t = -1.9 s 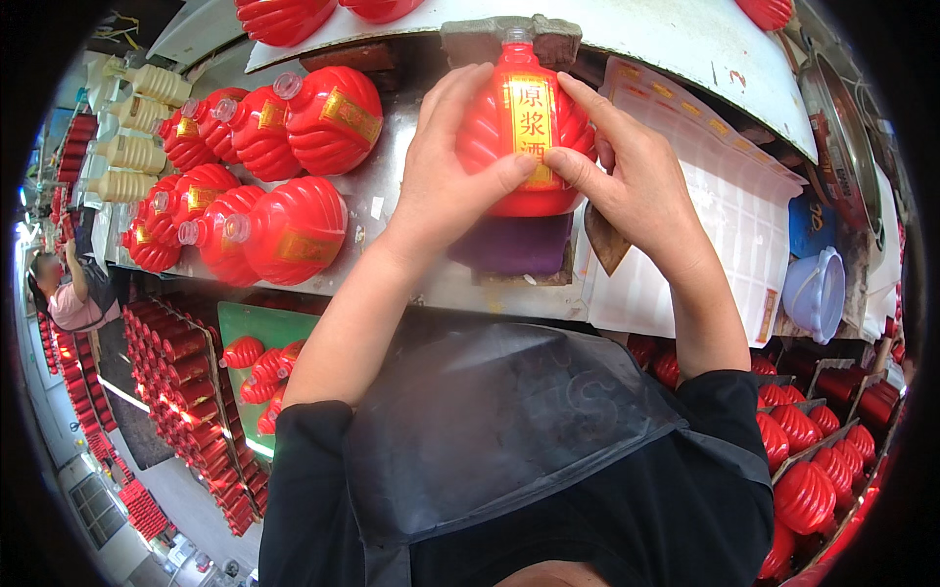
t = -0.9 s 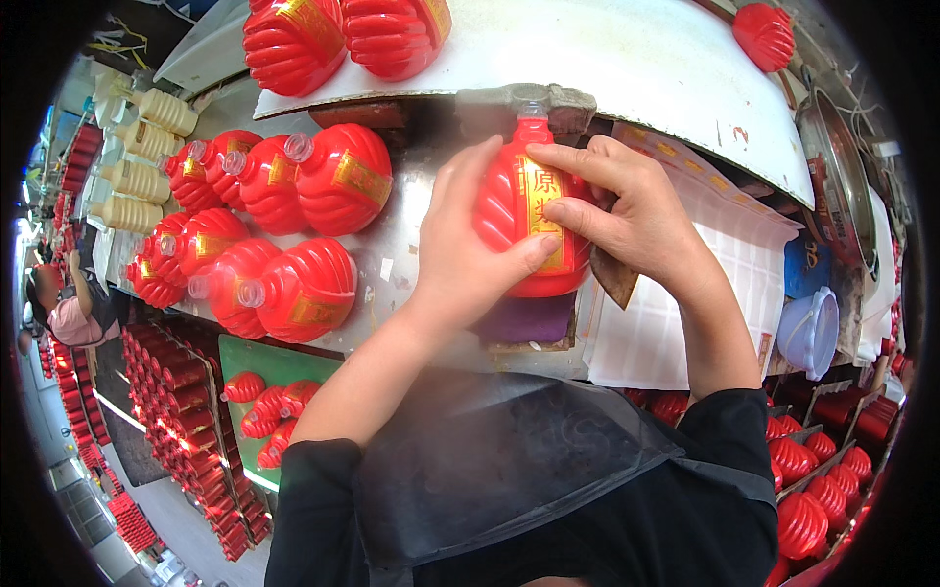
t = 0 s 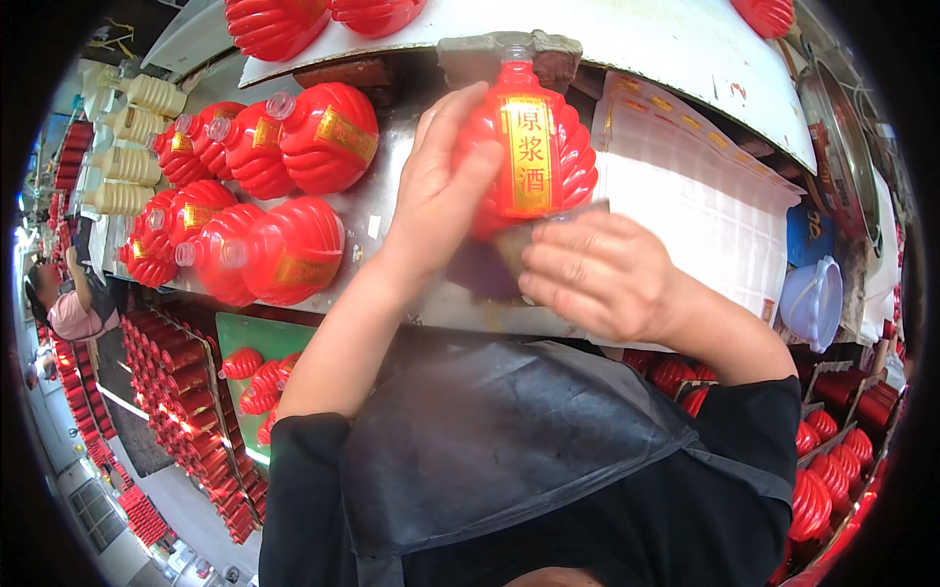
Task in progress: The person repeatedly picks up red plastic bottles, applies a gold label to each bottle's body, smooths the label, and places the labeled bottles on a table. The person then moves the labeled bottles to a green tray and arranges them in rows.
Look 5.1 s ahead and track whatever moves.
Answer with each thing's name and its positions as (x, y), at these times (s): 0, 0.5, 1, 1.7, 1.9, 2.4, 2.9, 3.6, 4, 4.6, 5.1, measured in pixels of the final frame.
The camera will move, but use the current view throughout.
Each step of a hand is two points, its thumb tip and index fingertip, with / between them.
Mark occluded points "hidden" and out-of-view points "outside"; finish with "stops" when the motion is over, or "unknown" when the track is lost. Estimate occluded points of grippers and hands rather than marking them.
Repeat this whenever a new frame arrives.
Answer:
red ribbed plastic bottle: (523, 154) (523, 158) (524, 158) (521, 159) (522, 162) (527, 173) (534, 195) (527, 187) (531, 186) stops
flat brown scraper: (536, 239) (547, 245) (590, 276) (594, 146) (544, 86) (540, 69) (547, 122) (539, 188) (578, 209) (546, 131) (594, 117)
left hand: (498, 149)/(478, 94) (491, 149)/(464, 88) (521, 187)/(475, 111) (525, 195)/(447, 102) (529, 174)/(457, 81) (543, 145)/(483, 43) (559, 176)/(494, 48) (491, 98)/(492, 54) (512, 136)/(487, 56) (556, 187)/(484, 57) (534, 134)/(494, 64)
right hand: (544, 261)/(535, 267) (565, 275)/(555, 271) (546, 200)/(576, 119) (598, 152)/(592, 124) (546, 88)/(547, 46) (547, 70)/(533, 26) (562, 127)/(552, 70) (565, 227)/(554, 203) (578, 222)/(570, 194) (559, 133)/(555, 82) (603, 128)/(612, 95)

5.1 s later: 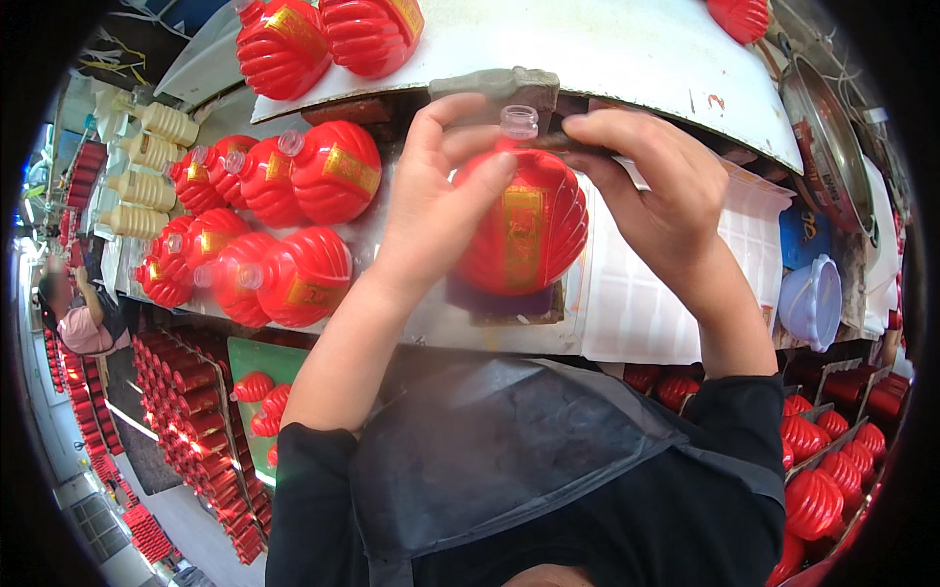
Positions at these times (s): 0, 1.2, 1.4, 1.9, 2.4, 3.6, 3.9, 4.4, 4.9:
red ribbed plastic bottle: (520, 217) (523, 214) (523, 212) (513, 180) (514, 181) (522, 204) (515, 224) (476, 57) (441, 7)
flat brown scraper: (566, 145) (560, 162) (567, 160) (502, 269) (540, 263) (554, 133) (571, 189) (745, 133) (739, 26)
left hand: (516, 165)/(479, 102) (484, 135)/(478, 105) (482, 133)/(479, 105) (464, 115)/(472, 104) (460, 116)/(480, 116) (471, 138)/(478, 127) (507, 148)/(497, 106) outside outside
right hand: (576, 154)/(578, 124) (562, 155)/(572, 124) (577, 153)/(578, 121) (529, 278)/(515, 279) (563, 265)/(552, 261) (559, 118)/(561, 87) (580, 182)/(579, 143) (752, 88)/(738, 98) outside

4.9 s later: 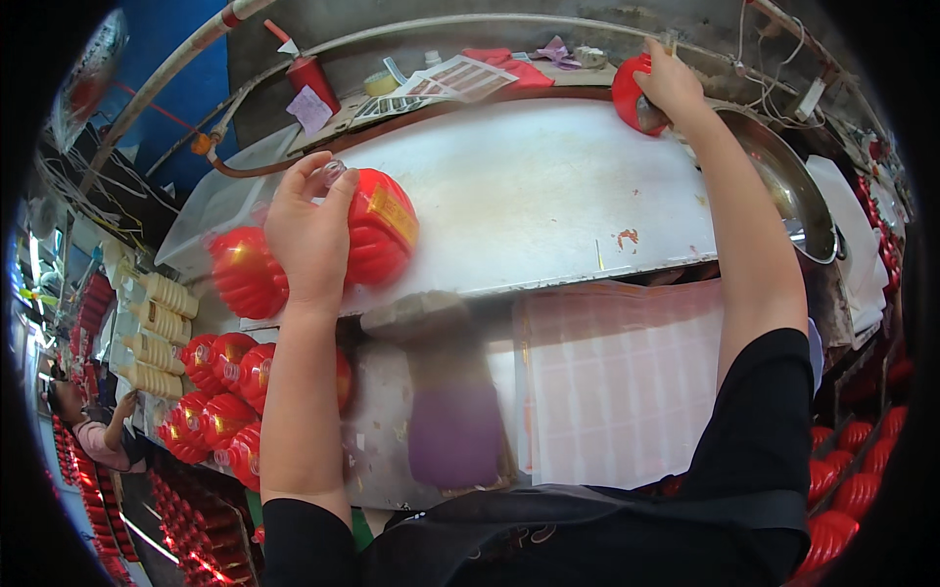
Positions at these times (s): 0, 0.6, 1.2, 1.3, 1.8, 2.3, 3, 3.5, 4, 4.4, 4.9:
red ribbed plastic bottle: (639, 94) (642, 96) (634, 101) (629, 115) (494, 386) (452, 384) (428, 379) (426, 376) (440, 379) (440, 387) (450, 390)
flat brown scraper: (651, 113) (656, 103) (654, 112) (665, 127) (570, 347) (533, 441) (708, 466) (687, 475) (656, 486) (623, 477) (571, 459)
gold label: hidden hidden hidden hidden hidden hidden (738, 395) (701, 414) (629, 434) (436, 367) (435, 400)
left hand: (348, 172)/(329, 158) (332, 240)/(321, 218) (392, 360)/(398, 349) (406, 368)/(414, 357) (450, 435)/(457, 327) (428, 395)/(410, 349) (414, 406)/(372, 358) (409, 397)/(374, 351) (428, 406)/(388, 351) (411, 378)/(390, 327) (426, 370)/(392, 327)
right hand: (637, 72)/(648, 39) (647, 63)/(660, 48) (633, 68)/(650, 64) (641, 73)/(660, 75) (477, 292)/(514, 292) (474, 388)/(482, 331) (737, 429)/(746, 415) (701, 462)/(708, 431) (627, 435)/(618, 441) (475, 417)/(440, 397) (448, 462)/(438, 434)

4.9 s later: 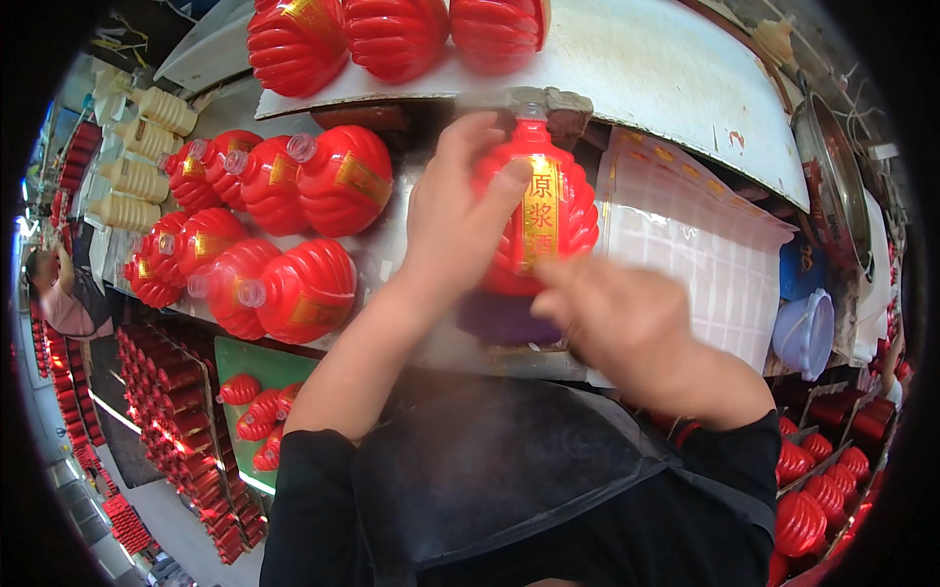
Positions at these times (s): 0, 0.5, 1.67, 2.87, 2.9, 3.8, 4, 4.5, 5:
flat brown scraper: (651, 334) (608, 280) (600, 316) (599, 312) (599, 311) (638, 226) (590, 207) (542, 300) (561, 195)
left hand: (532, 177)/(483, 123) (547, 246)/(490, 146) (527, 220)/(543, 160) (528, 216)/(492, 147) (528, 216)/(492, 148) (527, 228)/(489, 151) (530, 231)/(493, 150) (508, 212)/(497, 149) (518, 207)/(486, 135)
right hand: (540, 302)/(543, 259) (557, 216)/(548, 148) (549, 245)/(570, 154) (549, 239)/(574, 152) (549, 239)/(574, 153) (652, 124)/(591, 143) (593, 184)/(573, 162) (547, 325)/(543, 322) (569, 197)/(564, 171)

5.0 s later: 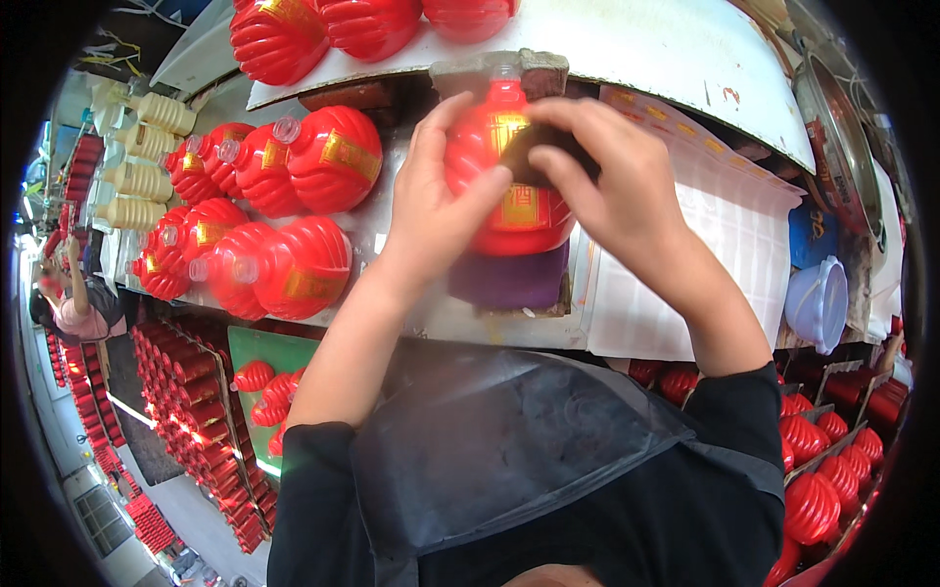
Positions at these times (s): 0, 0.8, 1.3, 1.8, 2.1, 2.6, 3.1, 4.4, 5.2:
red ribbed plastic bottle: (508, 179) (521, 200) (522, 208) (514, 201) (515, 200) (515, 206) (520, 200) (499, 215) (403, 315)
flat brown scraper: (540, 153) (525, 101) (557, 120) (544, 175) (528, 195) (551, 165) (608, 132) (512, 268) (392, 355)
gold label: (515, 173) (531, 207) (531, 221) (524, 215) (527, 214) (531, 225) (529, 217) (521, 202) (413, 286)
left hand: (499, 169)/(465, 102) (538, 189)/(490, 71) (531, 150)/(502, 83) (480, 112)/(489, 85) (477, 111)/(489, 85) (478, 119)/(488, 90) (521, 131)/(488, 89) (487, 137)/(469, 140) (313, 245)/(307, 248)
right hand: (548, 154)/(541, 127) (539, 99)/(519, 57) (579, 130)/(572, 94) (569, 197)/(570, 194) (555, 224)/(546, 209) (561, 160)/(563, 120) (611, 140)/(608, 108) (533, 288)/(513, 285) (439, 365)/(400, 377)

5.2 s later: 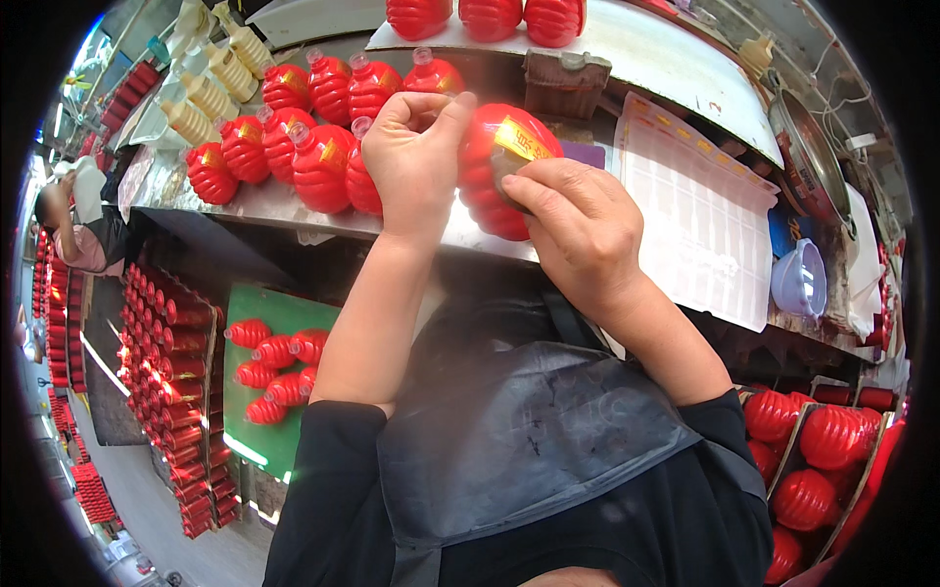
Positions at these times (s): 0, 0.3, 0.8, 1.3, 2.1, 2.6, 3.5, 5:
red ribbed plastic bottle: (507, 169) (498, 171) (483, 176) (490, 179) (463, 170) (455, 165) (445, 161) (555, 118)
flat brown scraper: (508, 173) (532, 204) (568, 177) (548, 148) (659, 219) hidden hidden hidden
gold label: (523, 144) (515, 151) (508, 167) (514, 177) hidden hidden hidden hidden
red ribbed plastic bottle: (323, 167) (323, 167) (323, 167) (323, 167) (323, 167) (323, 167) (323, 167) (344, 252)
left hand: (463, 97)/(453, 102) (457, 105)/(446, 113) (468, 123)/(456, 128) (472, 139)/(458, 136) (459, 158)/(451, 150) (411, 389)/(402, 392) (477, 443)/(463, 450) (395, 169)/(393, 173)
right hand: (535, 199)/(518, 181) (543, 210)/(528, 196) (580, 181)/(583, 154) (557, 144)/(560, 119) (658, 180)/(663, 160) (487, 157)/(459, 121) (469, 182)/(453, 166) (482, 81)/(494, 74)

